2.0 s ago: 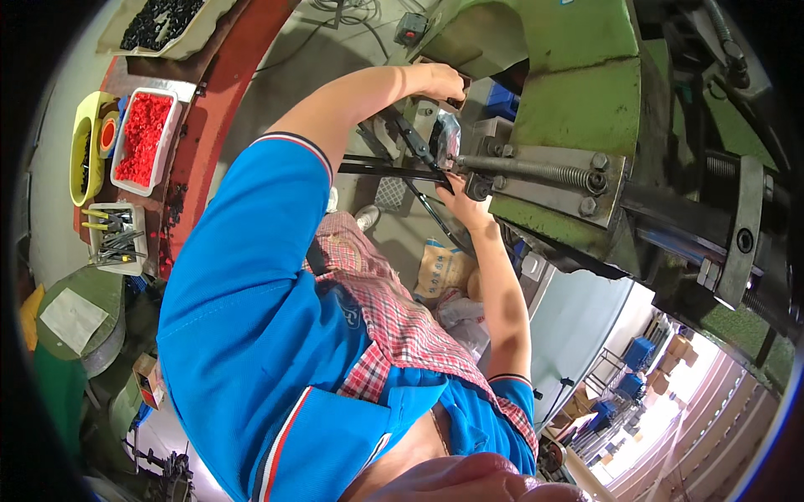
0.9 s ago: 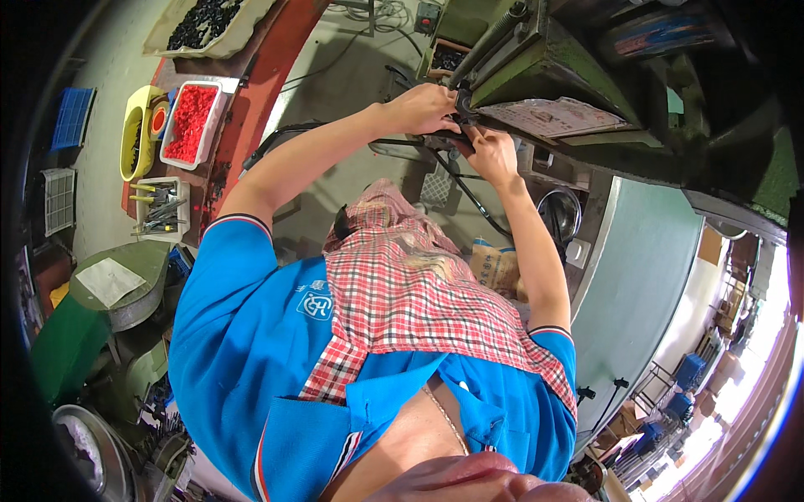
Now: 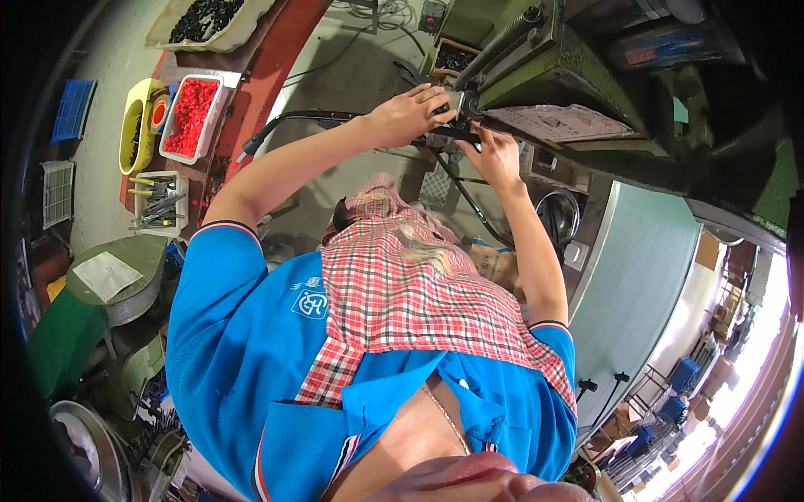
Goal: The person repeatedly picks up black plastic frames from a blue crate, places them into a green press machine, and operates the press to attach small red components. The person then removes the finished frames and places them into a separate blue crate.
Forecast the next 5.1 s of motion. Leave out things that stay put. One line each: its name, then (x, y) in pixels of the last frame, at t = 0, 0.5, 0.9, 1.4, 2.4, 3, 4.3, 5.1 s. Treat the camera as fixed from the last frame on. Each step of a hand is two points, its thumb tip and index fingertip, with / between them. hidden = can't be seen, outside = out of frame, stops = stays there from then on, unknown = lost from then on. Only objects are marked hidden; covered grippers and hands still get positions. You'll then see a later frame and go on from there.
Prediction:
black folding tube frame assembly: (442, 136) (445, 142) (445, 142) (443, 137) (451, 138) (557, 305) (641, 215) (641, 215)
left hand: (426, 128)/(454, 113) (424, 112)/(469, 115) (419, 109)/(463, 113) (412, 120)/(437, 97) (379, 127)/(362, 121) (453, 250)/(447, 231) (346, 209)/(348, 200) (483, 138)/(484, 140)
right hand: (461, 140)/(473, 123) (466, 136)/(469, 117) (465, 132)/(468, 114) (483, 153)/(495, 134) (514, 195)/(522, 193) (546, 362)/(557, 362) (473, 128)/(477, 124) (489, 136)/(485, 143)

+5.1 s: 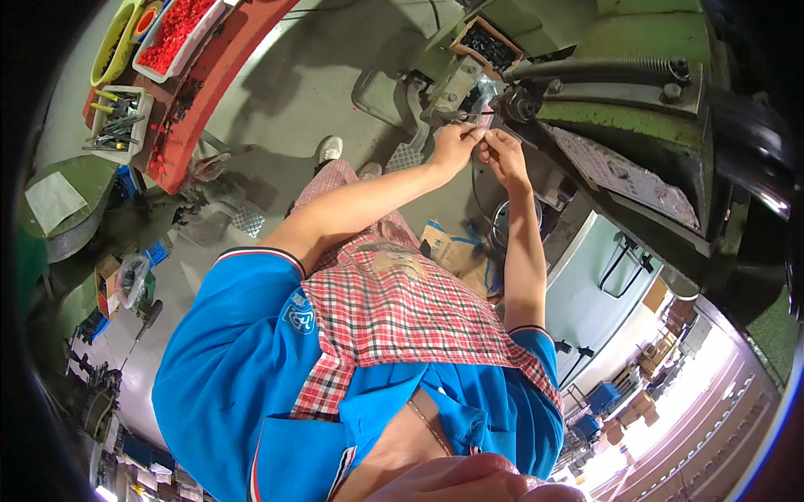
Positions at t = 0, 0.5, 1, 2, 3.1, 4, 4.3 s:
left hand: (483, 132)/(482, 133) (412, 140)/(409, 154) (211, 80)/(215, 82) (479, 139)/(477, 137) (132, 329)/(133, 326) (185, 294)/(186, 292) (225, 319)/(225, 314)
right hand: (490, 131)/(482, 137) (468, 122)/(474, 119) (469, 114)/(475, 115) (483, 142)/(478, 146) (490, 106)/(500, 101) (567, 339)/(570, 351) (576, 350)/(573, 349)

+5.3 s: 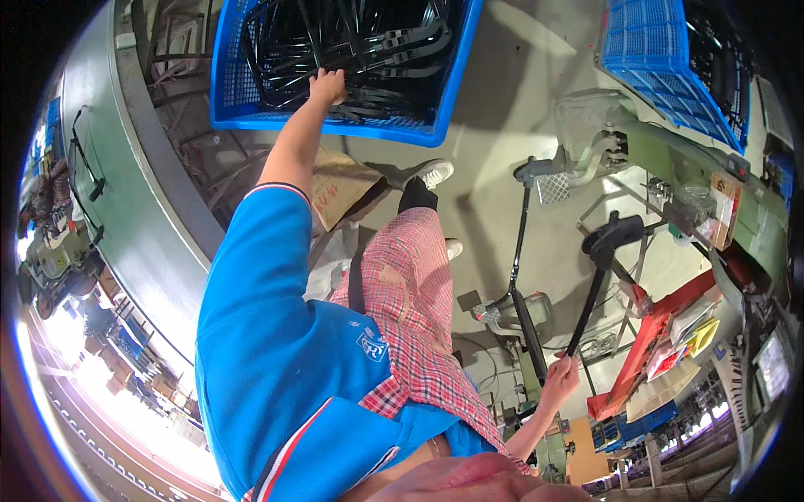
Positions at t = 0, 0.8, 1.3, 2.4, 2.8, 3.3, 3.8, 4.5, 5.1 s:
black tube handle with plastic end brackets: (559, 307) (616, 288) (697, 286) (707, 254) (692, 271) (696, 260) (701, 252) (705, 274) (707, 283)
black U-shaped tube frame: (345, 63) (555, 217) (682, 231) (706, 194) (705, 223) (686, 218) (686, 196) (697, 207) (701, 210)
left hand: (342, 86)/(339, 76) (568, 204)/(544, 177) (686, 238)/(680, 221) (709, 235)/(703, 214) (715, 240)/(713, 226) (707, 242)/(710, 237) (733, 255)/(734, 250) (701, 233)/(712, 230) (710, 257)/(714, 252)
right hand: (569, 357)/(555, 360) (596, 335)/(603, 326) (679, 290)/(704, 280) (690, 280)/(698, 272) (677, 279)/(695, 270) (679, 275)/(692, 264) (682, 272)/(697, 263) (688, 278)/(706, 270) (685, 290)/(690, 282)

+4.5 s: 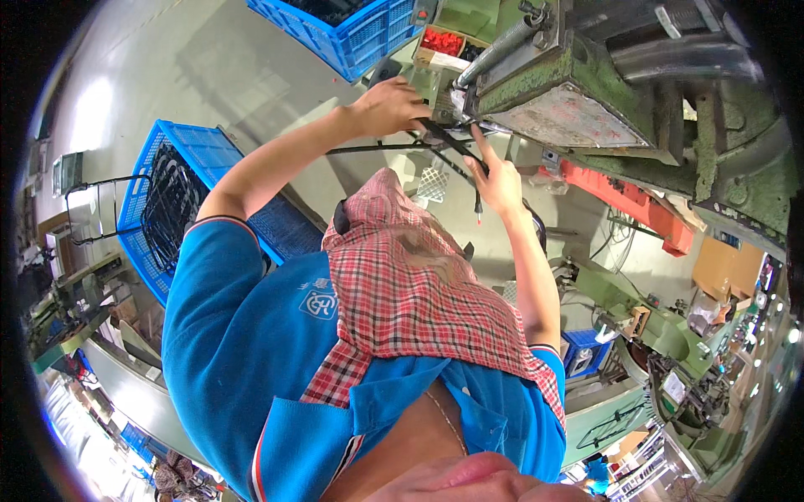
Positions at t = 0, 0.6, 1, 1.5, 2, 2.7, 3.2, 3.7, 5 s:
black tube handle with plastic end brackets: (455, 148) (471, 143) (469, 143) (466, 137) (465, 134) (468, 136) (467, 139) (463, 144) (472, 151)
black U-shaped tube frame: (383, 141) (390, 133) (378, 124) (380, 126) (380, 125) (378, 137) (383, 141) (382, 142) (372, 161)
left hand: (420, 133)/(429, 111) (447, 129)/(462, 107) (452, 120)/(454, 97) (366, 117)/(371, 112) (365, 119)/(371, 111) (368, 136)/(370, 128) (382, 146)/(373, 135) (458, 54)/(460, 54) (464, 136)/(462, 119)
right hand: (467, 160)/(477, 127) (486, 163)/(490, 147) (482, 166)/(491, 178) (479, 170)/(487, 183) (476, 173)/(486, 187) (478, 174)/(488, 189) (478, 175)/(487, 191) (480, 178)/(490, 195) (481, 173)/(484, 177)

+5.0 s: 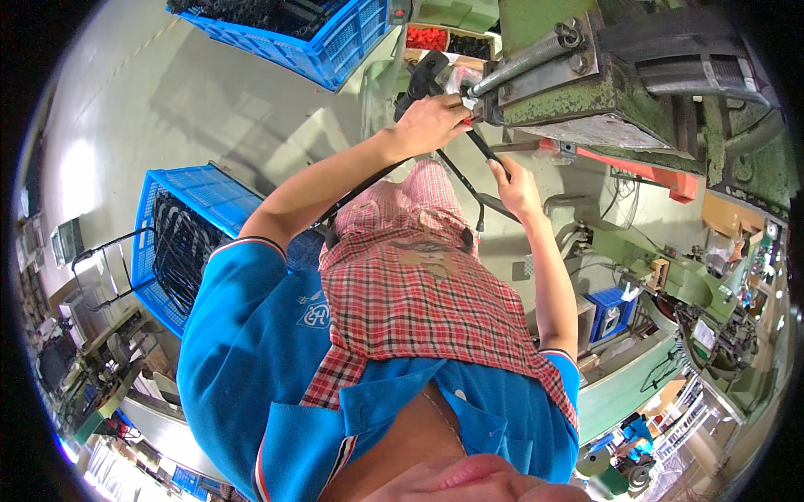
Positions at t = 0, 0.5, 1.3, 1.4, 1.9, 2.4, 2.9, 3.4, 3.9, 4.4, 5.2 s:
black tube handle with plastic end brackets: (479, 143) (472, 137) (455, 176) (465, 194) (651, 297) (641, 271) (635, 298) (648, 298) (636, 286) (638, 288) (638, 295)
black U-shaped tube frame: (383, 172) (400, 158) (384, 169) (403, 188) (571, 274) (603, 271) (633, 262) (647, 262) (631, 251) (634, 263) (643, 253)
small red plastic cap: (469, 122) (465, 124) (449, 163) (458, 182) (640, 245) hidden hidden hidden hidden hidden hidden
left hand: (471, 132)/(465, 114) (391, 175)/(392, 155) (368, 181)/(371, 169) (383, 190)/(390, 177) (574, 269)/(571, 259) (588, 314)/(596, 304) (636, 278)/(642, 276) (650, 282)/(655, 282) (655, 280)/(654, 275) (647, 275)/(647, 275) (642, 282)/(653, 286)
right hand: (493, 164)/(496, 167) (493, 164)/(498, 169) (475, 211)/(481, 203) (483, 234)/(485, 218) (585, 318)/(593, 318) (626, 312)/(631, 317) (636, 309)/(643, 308) (644, 307)/(651, 306) (628, 301)/(636, 301) (631, 300)/(637, 300) (636, 297)/(640, 301)

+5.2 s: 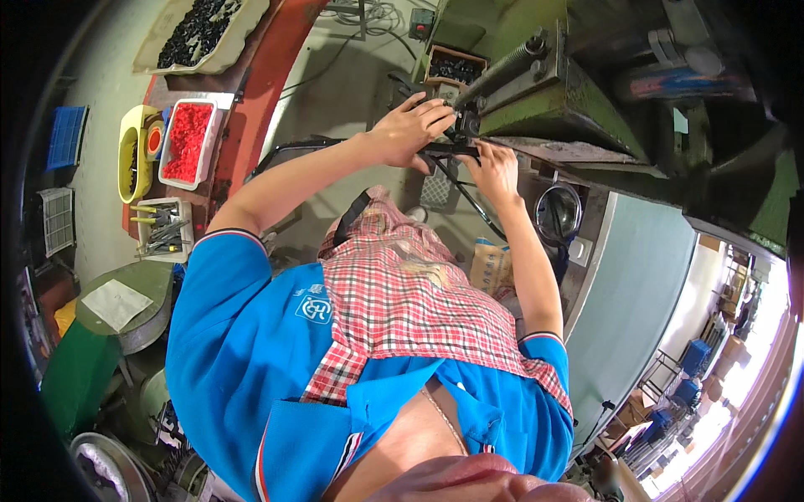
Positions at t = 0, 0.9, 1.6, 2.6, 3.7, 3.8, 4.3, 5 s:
black tube handle with plastic end brackets: (452, 161) (477, 164) (471, 161) (476, 164) (476, 163) (485, 165) (564, 350) (664, 257)
black U-shaped tube frame: (367, 149) (359, 130) (372, 127) (382, 138) (391, 140) (395, 135) (497, 278) (672, 183)
left hand: (426, 152)/(447, 120) (430, 129)/(463, 125) (404, 133)/(399, 115) (410, 139)/(395, 127) (402, 134)/(383, 135) (402, 134)/(380, 134) (483, 280)/(482, 265) (434, 236)/(440, 223)
right hand: (460, 159)/(475, 144) (477, 127)/(473, 114) (484, 181)/(497, 150) (497, 181)/(504, 171) (494, 185)/(503, 180) (497, 185)/(506, 182) (549, 365)/(563, 361) (487, 149)/(488, 143)

